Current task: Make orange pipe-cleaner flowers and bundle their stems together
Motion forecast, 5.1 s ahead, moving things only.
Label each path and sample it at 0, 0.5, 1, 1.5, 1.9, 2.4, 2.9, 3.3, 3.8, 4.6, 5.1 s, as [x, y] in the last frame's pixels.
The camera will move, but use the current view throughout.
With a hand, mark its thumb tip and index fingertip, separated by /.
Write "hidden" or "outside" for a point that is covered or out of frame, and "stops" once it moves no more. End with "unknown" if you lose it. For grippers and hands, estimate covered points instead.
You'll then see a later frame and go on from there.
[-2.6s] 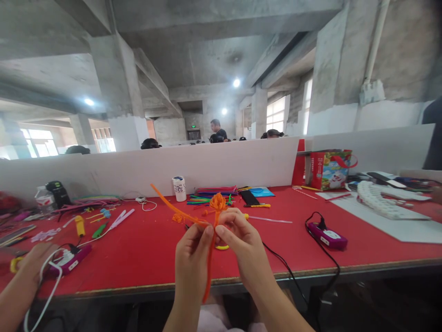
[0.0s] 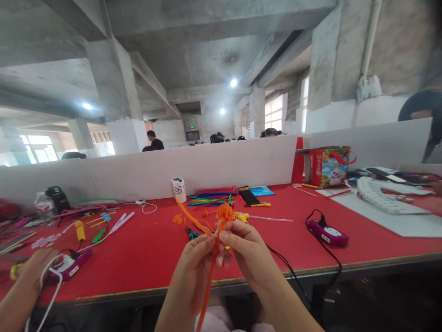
left hand: [215, 237]/[219, 252] [215, 237]/[217, 251] [212, 243]/[218, 239] [211, 242]/[217, 248] [215, 236]/[218, 248] [214, 236]/[218, 240] [218, 237]/[223, 260] [214, 238]/[220, 239] [212, 235]/[216, 249] [211, 234]/[215, 245] [210, 232]/[214, 245]
right hand: [218, 232]/[221, 241] [219, 232]/[219, 238] [215, 234]/[215, 233] [217, 239]/[217, 247] [219, 233]/[218, 239] [218, 233]/[220, 243] [224, 238]/[222, 244] [214, 228]/[221, 235] [217, 235]/[219, 243] [218, 233]/[220, 246] [217, 230]/[220, 235]

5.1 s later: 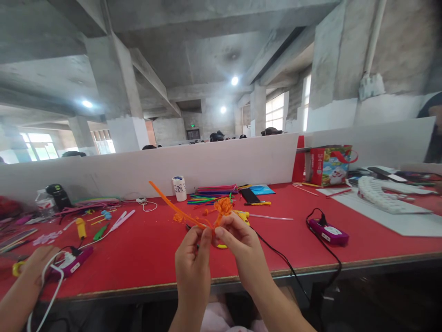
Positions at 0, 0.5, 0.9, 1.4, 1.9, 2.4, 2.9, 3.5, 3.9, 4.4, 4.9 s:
orange pipe-cleaner flower with wrapped stem: [216, 224] [222, 224] [221, 234] [222, 227] [227, 233] [222, 228] [223, 231] [222, 222] [222, 226] [220, 204] [215, 194]
left hand: [211, 230]/[215, 243] [219, 234]/[222, 235] [217, 235]/[223, 245] [215, 236]/[217, 235] [221, 236]/[224, 251] [218, 237]/[224, 238] [218, 234]/[224, 249] [216, 232]/[219, 233] [217, 232]/[221, 242] [218, 206]/[219, 215] [212, 196]/[213, 201]
right hand: [217, 228]/[221, 233] [222, 226]/[224, 238] [219, 234]/[218, 242] [217, 229]/[220, 232] [223, 233]/[223, 243] [221, 228]/[225, 238] [222, 236]/[223, 239] [219, 225]/[224, 235] [220, 228]/[223, 235] [219, 206]/[221, 210] [214, 195]/[217, 199]

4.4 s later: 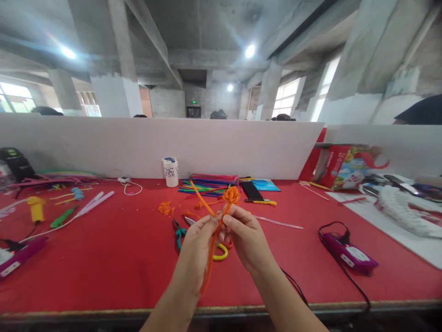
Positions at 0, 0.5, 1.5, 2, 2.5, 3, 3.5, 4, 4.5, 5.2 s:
orange pipe-cleaner flower with wrapped stem: [224, 213] [215, 189] [195, 170] [211, 175] [215, 172] [218, 176] [221, 177] [220, 178] [219, 175] [217, 175]
smaller orange pipe-cleaner flower: [203, 205] [203, 205] [203, 205] [210, 182] [213, 177] [216, 180] [218, 181] [212, 181] stops
left hand: [220, 215]/[221, 231] [210, 193]/[210, 199] [192, 171]/[194, 174] [208, 176]/[210, 177] [213, 174]/[213, 176] [215, 180]/[219, 181] [216, 178]/[218, 185] [213, 182]/[216, 181] [215, 177]/[216, 181] [215, 177]/[215, 180]
right hand: [222, 217]/[224, 223] [213, 192]/[216, 197] [199, 214]/[196, 218] [209, 179]/[213, 186] [213, 178]/[211, 182] [217, 176]/[219, 180] [220, 175]/[219, 179] [218, 177]/[220, 184] [222, 173]/[222, 177] [217, 177]/[217, 181]

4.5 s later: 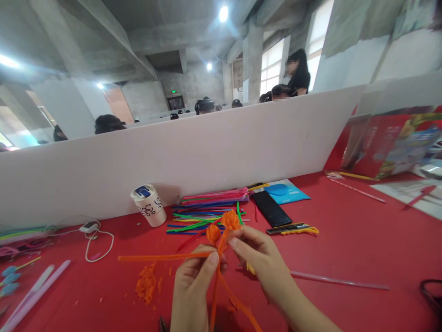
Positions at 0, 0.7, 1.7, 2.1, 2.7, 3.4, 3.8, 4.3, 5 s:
smaller orange pipe-cleaner flower: [216, 247] [214, 246] [224, 251] [225, 246] [229, 243] [233, 243] [231, 250] [229, 251] [234, 253]
left hand: [216, 253]/[219, 255] [214, 254]/[216, 259] [217, 250]/[215, 251] [219, 251]/[220, 252] [226, 252]/[223, 253] [229, 254]/[226, 255] [219, 254]/[220, 257] [218, 255]/[222, 265] [220, 258]/[220, 259]
right hand: [228, 239]/[230, 247] [219, 249]/[220, 254] [216, 252]/[221, 255] [219, 247]/[222, 252] [223, 246]/[227, 244] [225, 239]/[229, 245] [220, 251]/[225, 260] [220, 254]/[224, 259] [224, 254]/[227, 259]

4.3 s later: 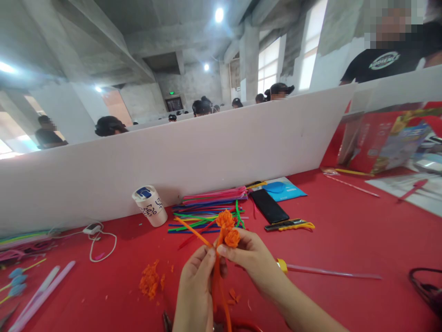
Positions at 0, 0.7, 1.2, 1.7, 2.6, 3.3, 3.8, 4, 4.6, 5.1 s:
left hand: [217, 249]/[220, 259] [218, 251]/[218, 253] [217, 247]/[219, 256] [218, 247]/[217, 262] [219, 252]/[217, 257] [219, 250]/[217, 245] [218, 247]/[217, 247] [218, 246]/[216, 246] [218, 246]/[218, 248] [217, 247]/[219, 251]
right hand: [218, 248]/[222, 253] [221, 247]/[225, 252] [217, 243]/[222, 248] [220, 244]/[227, 254] [221, 244]/[225, 251] [221, 236]/[224, 244] [219, 245]/[222, 246] [218, 243]/[222, 243] [218, 243]/[224, 247] [216, 243]/[224, 247]

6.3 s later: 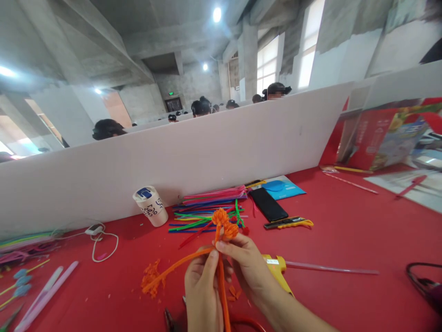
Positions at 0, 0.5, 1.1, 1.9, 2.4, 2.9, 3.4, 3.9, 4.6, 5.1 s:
orange pipe-cleaner flower with wrapped stem: [217, 238] [218, 238] [219, 240] [206, 236] [210, 240] [214, 244] [221, 243] [222, 242] stops
smaller orange pipe-cleaner flower: [225, 240] [226, 240] [226, 243] [211, 238] [217, 240] [223, 241] [227, 243] [229, 243] [230, 241] [232, 244]
left hand: [219, 249]/[219, 253] [214, 241]/[208, 250] [224, 251]/[220, 254] [213, 246]/[211, 249] [217, 255]/[224, 261] [219, 249]/[218, 256] [224, 253]/[222, 258] [220, 248]/[223, 258] [218, 257]/[223, 258] [218, 256]/[225, 252]
right hand: [216, 244]/[218, 249] [216, 244]/[218, 241] [218, 242]/[221, 246] [221, 248]/[213, 252] [226, 249]/[219, 260] [250, 227]/[246, 229] [219, 243]/[223, 247] [220, 248]/[224, 249] [221, 243]/[222, 242] [221, 244]/[223, 247]

